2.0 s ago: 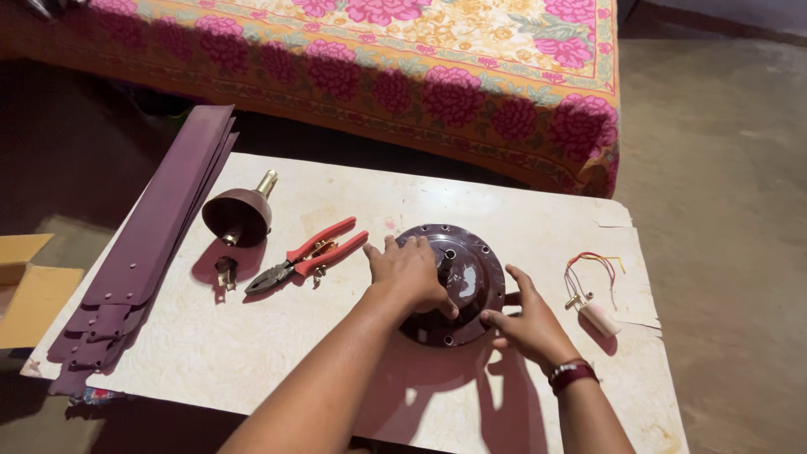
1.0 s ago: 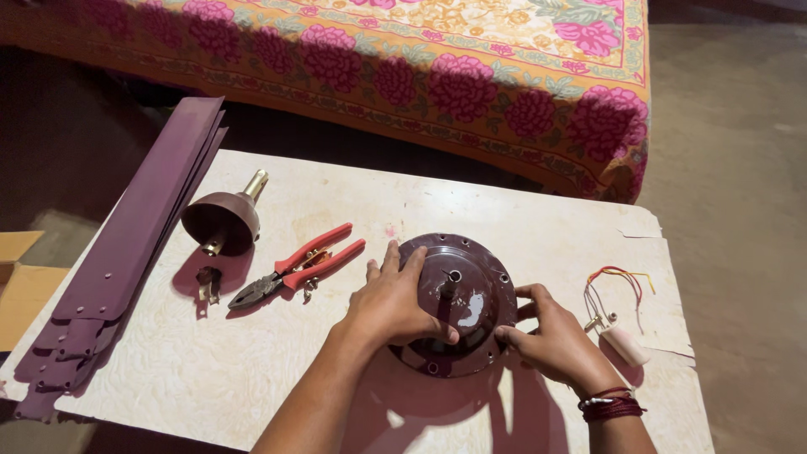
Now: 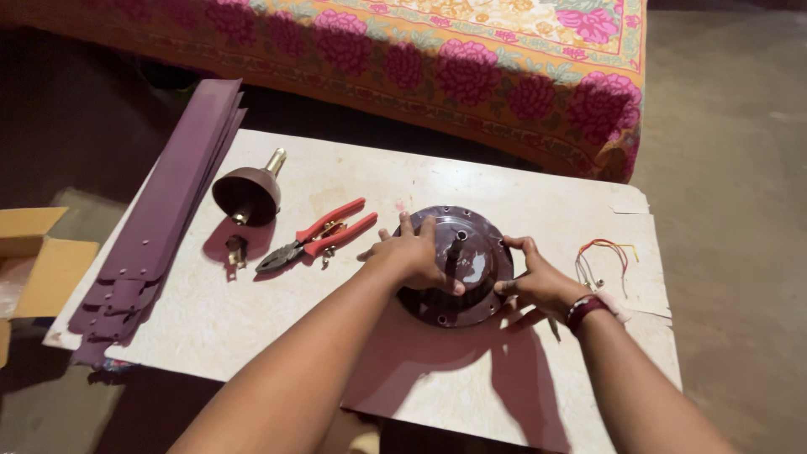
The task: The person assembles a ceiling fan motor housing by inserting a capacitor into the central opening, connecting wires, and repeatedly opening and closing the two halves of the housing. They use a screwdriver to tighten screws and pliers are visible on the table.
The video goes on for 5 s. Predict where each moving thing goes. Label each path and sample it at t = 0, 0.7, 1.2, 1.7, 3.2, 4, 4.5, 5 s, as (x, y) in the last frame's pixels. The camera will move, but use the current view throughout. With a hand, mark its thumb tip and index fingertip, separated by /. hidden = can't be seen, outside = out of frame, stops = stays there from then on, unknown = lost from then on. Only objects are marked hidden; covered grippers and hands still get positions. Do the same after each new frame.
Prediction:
maroon motor housing cover with shaft and copper stator: (454, 265) (455, 263) (445, 267) (438, 275) (461, 263) (434, 276) stops
small metal screw: (325, 262) (325, 262) (325, 262) (325, 262) (325, 247) (525, 255) (492, 254) (488, 248)
left hand: (466, 293)/(426, 211) (470, 295)/(429, 212) (487, 265)/(416, 220) (484, 272)/(413, 226) (498, 271)/(441, 223) (483, 270)/(424, 224) stops
right hand: (494, 283)/(507, 241) (500, 283)/(509, 240) (491, 285)/(500, 243) (486, 297)/(496, 253) (343, 257)/(335, 254) (535, 263)/(532, 250) (501, 261)/(492, 251) (500, 254)/(494, 248)

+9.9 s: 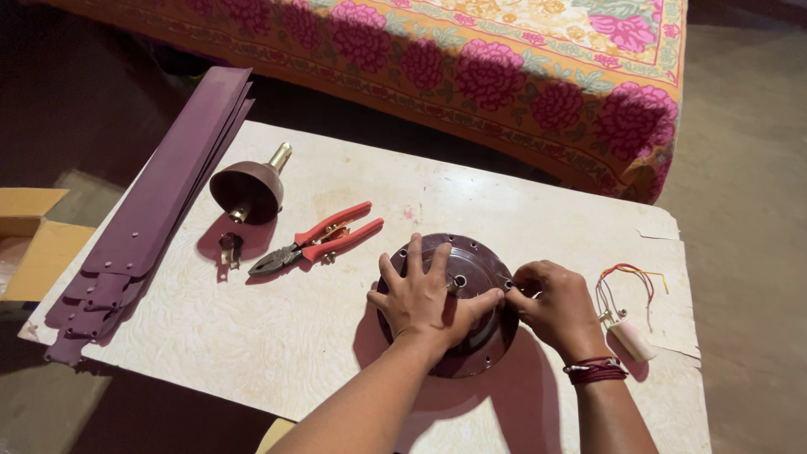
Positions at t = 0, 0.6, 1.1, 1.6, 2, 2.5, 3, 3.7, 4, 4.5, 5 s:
maroon motor housing cover with shaft and copper stator: (449, 303) (451, 304) (439, 323) (439, 323) (439, 323) (439, 323) (439, 323) (444, 307) (447, 301) stops
small metal screw: (508, 285) (561, 260) (431, 260) (337, 288) (377, 287) hidden hidden hidden hidden hidden hidden
left hand: (500, 302)/(443, 243) (505, 302)/(446, 242) (420, 270)/(409, 260) (323, 268)/(326, 269) (333, 284)/(326, 266) (398, 289)/(394, 271) (344, 269)/(346, 260) (474, 299)/(465, 262) (462, 298)/(454, 261) (451, 283)/(437, 268) (447, 280)/(435, 269)
right hand: (511, 287)/(517, 278) (566, 262)/(569, 257) (444, 288)/(447, 256) (424, 290)/(419, 262) (470, 267)/(468, 252) (500, 245)/(507, 243) (457, 309)/(475, 277) (520, 306)/(514, 294) (524, 304)/(508, 288) stops

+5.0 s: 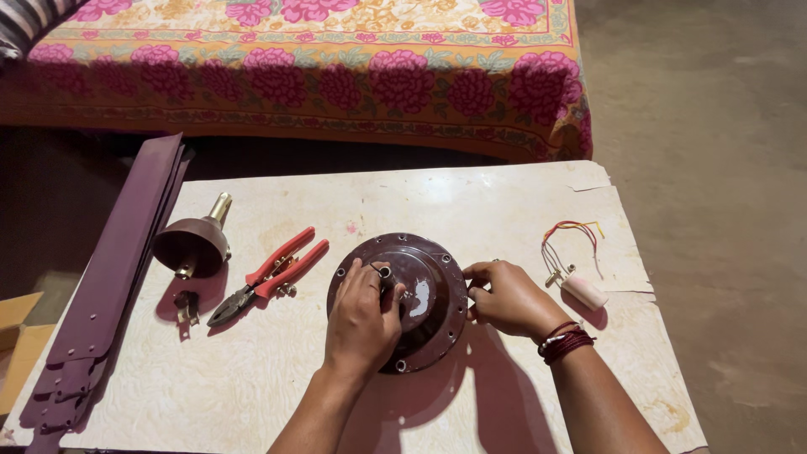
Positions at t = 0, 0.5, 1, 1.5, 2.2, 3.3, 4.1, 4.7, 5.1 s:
maroon motor housing cover with shaft and copper stator: (398, 301) (393, 286) (356, 261) (355, 259) (376, 269) (384, 260) (379, 254) (377, 258) (368, 246)
left hand: (399, 287)/(386, 279) (388, 262)/(372, 255) (315, 229)/(332, 235) (322, 235)/(348, 235) (349, 226)/(373, 225) (369, 210)/(391, 206) (363, 216)/(384, 212) (360, 213)/(382, 210) (355, 226)/(374, 224)
right hand: (472, 293)/(460, 283) (463, 271)/(457, 259) (485, 253)/(478, 238) (490, 251)/(484, 240) (491, 254)/(483, 246) (482, 235)/(471, 232) (481, 235)/(455, 233) (483, 237)/(453, 243) (491, 224)/(479, 235)

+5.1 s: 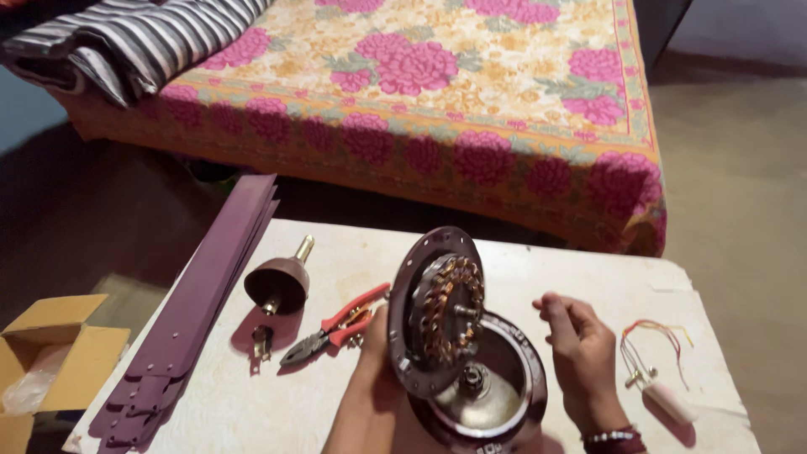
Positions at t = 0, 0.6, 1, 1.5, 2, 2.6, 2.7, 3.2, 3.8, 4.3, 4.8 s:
maroon motor housing cover with shaft and copper stator: (436, 311) (455, 344) (468, 360) (462, 368) (418, 327) (404, 321) (400, 319) (420, 327) (417, 326) (421, 325) (450, 345)
small metal coil spring: hidden hidden hidden hidden (488, 400) (478, 373) (476, 369) (467, 346) (460, 335) hidden hidden
left hand: (416, 286)/(434, 285) (429, 311)/(421, 306) (454, 339)/(438, 332) (453, 350)/(438, 342) (388, 304)/(387, 301) (367, 295)/(377, 302) (369, 291)/(381, 298) (391, 295)/(398, 302) (397, 305)/(417, 304) (394, 296)/(408, 303) (425, 308)/(417, 311)
right hand: (554, 300)/(538, 307) (569, 295)/(563, 295) (517, 344)/(514, 333) (512, 378)/(506, 353) (524, 327)/(520, 310) (494, 395)/(495, 392) (479, 384)/(481, 380) (464, 353)/(466, 343) (458, 347)/(464, 323) (560, 295)/(557, 292) (577, 296)/(576, 296)

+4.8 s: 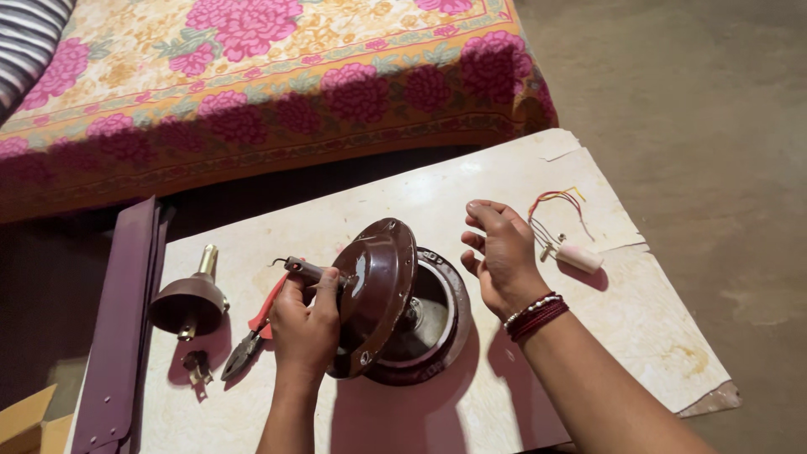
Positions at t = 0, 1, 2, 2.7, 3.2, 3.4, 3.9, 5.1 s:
maroon motor housing cover with shaft and copper stator: (371, 296) (345, 285) (336, 287) (323, 285) (321, 284) (322, 285) (322, 285) (366, 292)
left hand: (331, 270)/(330, 276) (302, 263)/(299, 264) (310, 266)/(301, 280) (300, 265)/(290, 277) (299, 267)/(290, 281) (299, 267)/(289, 280) (299, 267)/(288, 279) (351, 272)/(335, 278)
right hand: (472, 207)/(475, 208) (403, 304)/(406, 289) (416, 290)/(419, 268) (421, 311)/(413, 295) (420, 318)/(414, 302) (417, 321)/(414, 300) (415, 319)/(416, 300) (456, 222)/(454, 217)

